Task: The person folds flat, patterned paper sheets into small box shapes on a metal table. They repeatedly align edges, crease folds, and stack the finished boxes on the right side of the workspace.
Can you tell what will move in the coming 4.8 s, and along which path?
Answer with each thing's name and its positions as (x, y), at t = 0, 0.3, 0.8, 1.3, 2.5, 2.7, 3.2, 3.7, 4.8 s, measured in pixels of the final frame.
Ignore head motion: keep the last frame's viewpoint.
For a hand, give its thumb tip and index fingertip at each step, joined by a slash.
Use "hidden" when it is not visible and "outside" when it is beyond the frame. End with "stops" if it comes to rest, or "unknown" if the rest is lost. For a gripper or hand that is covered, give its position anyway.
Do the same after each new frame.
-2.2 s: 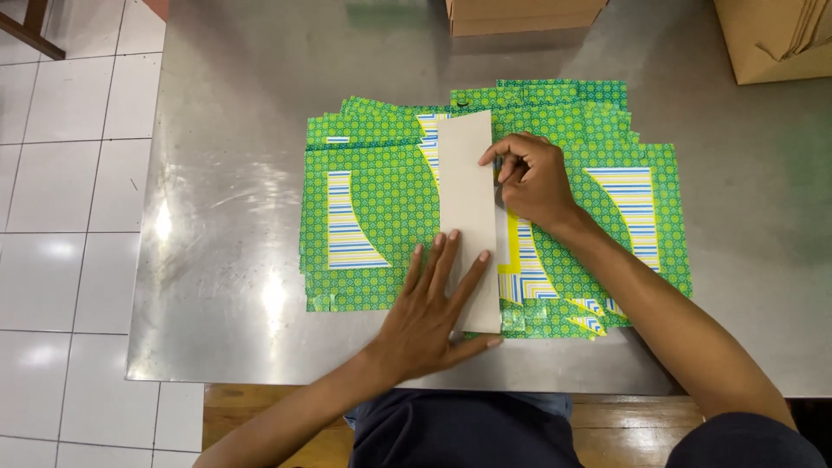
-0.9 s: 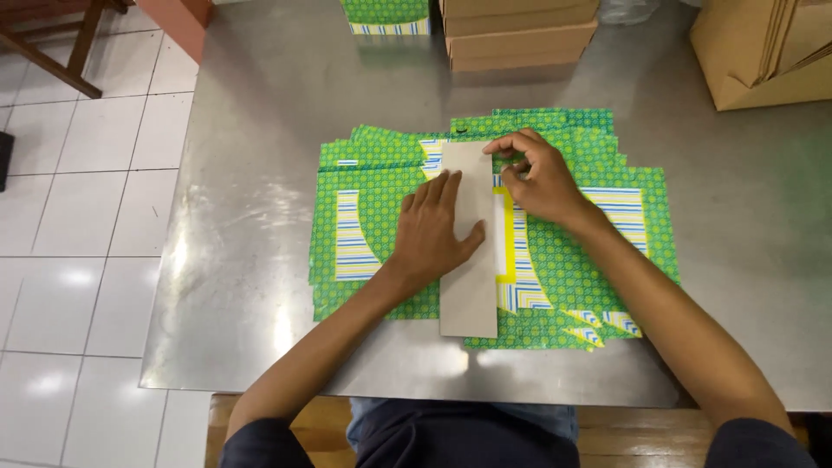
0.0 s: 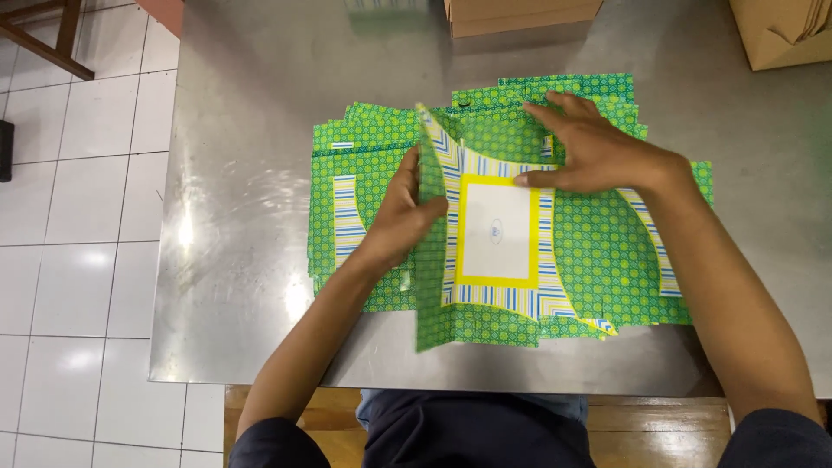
green patterned cardboard box blank: (539, 231) (544, 232) (557, 212) (617, 197) (516, 219) (517, 218) (522, 216) (522, 217) (529, 221)
left hand: (453, 217)/(444, 144) (448, 205)/(445, 154) (434, 192)/(380, 205) (490, 215)/(513, 231) (427, 181)/(423, 134) (425, 184)/(378, 89) (453, 202)/(459, 155) (455, 205)/(456, 151) (454, 271)/(434, 215)
right hand: (522, 184)/(528, 109) (565, 176)/(565, 121) (624, 128)/(647, 118) (737, 100)/(712, 83) (439, 233)/(423, 187) (437, 231)/(424, 181) (465, 228)/(435, 181) (454, 200)/(446, 152) (450, 208)/(447, 157)

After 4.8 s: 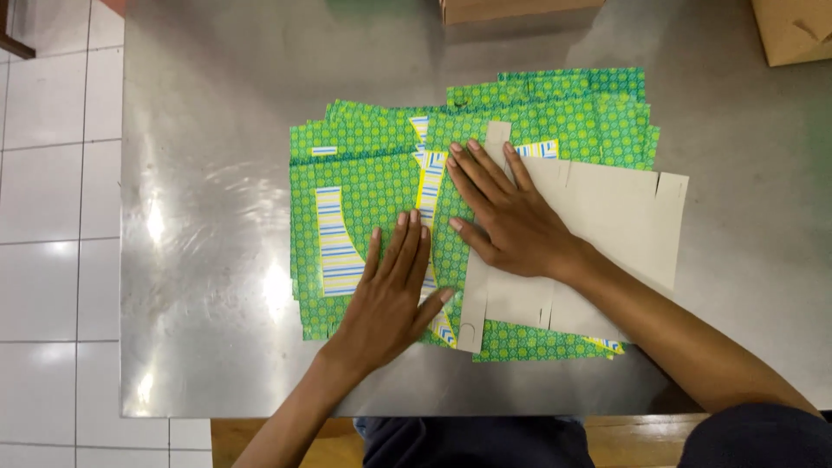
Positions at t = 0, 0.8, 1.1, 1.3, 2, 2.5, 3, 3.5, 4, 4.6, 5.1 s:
green patterned cardboard box blank: (537, 238) (536, 245) (534, 244) (531, 244) (536, 246) (534, 255) (535, 251) (535, 256) (542, 251) (540, 250) (517, 239)
left hand: (456, 293)/(432, 230) (456, 301)/(430, 227) (461, 251)/(436, 183) (462, 206)/(439, 142) (461, 329)/(425, 249) (445, 357)/(417, 282) (462, 272)/(431, 201) (479, 265)/(433, 190) (488, 245)/(444, 164) (474, 239)/(443, 163) (381, 204)/(377, 125)
right hand: (451, 224)/(445, 166) (450, 228)/(442, 170) (451, 228)/(442, 171) (451, 229)/(442, 169) (450, 229)/(444, 170) (452, 238)/(441, 174) (450, 235)/(441, 180) (462, 218)/(449, 168) (491, 194)/(475, 143) (521, 167)/(514, 117) (496, 199)/(476, 170)

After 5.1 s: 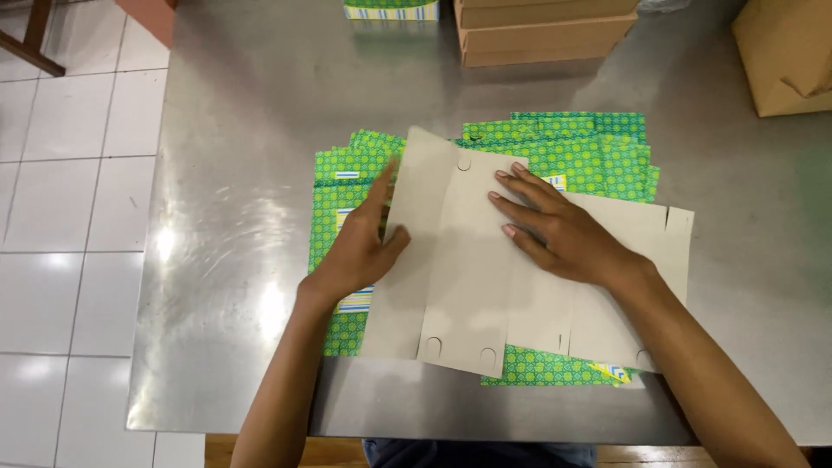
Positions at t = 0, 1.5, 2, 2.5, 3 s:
green patterned cardboard box blank: (526, 266) (592, 256) stops
left hand: (399, 228)/(400, 156) (469, 375)/(484, 239) (474, 274)/(478, 264) (475, 253)/(469, 216) (477, 251)/(469, 209)
right hand: (507, 228)/(488, 201) (508, 235)/(500, 187) (516, 227)/(503, 194) (486, 297)/(492, 190) (448, 297)/(489, 189)

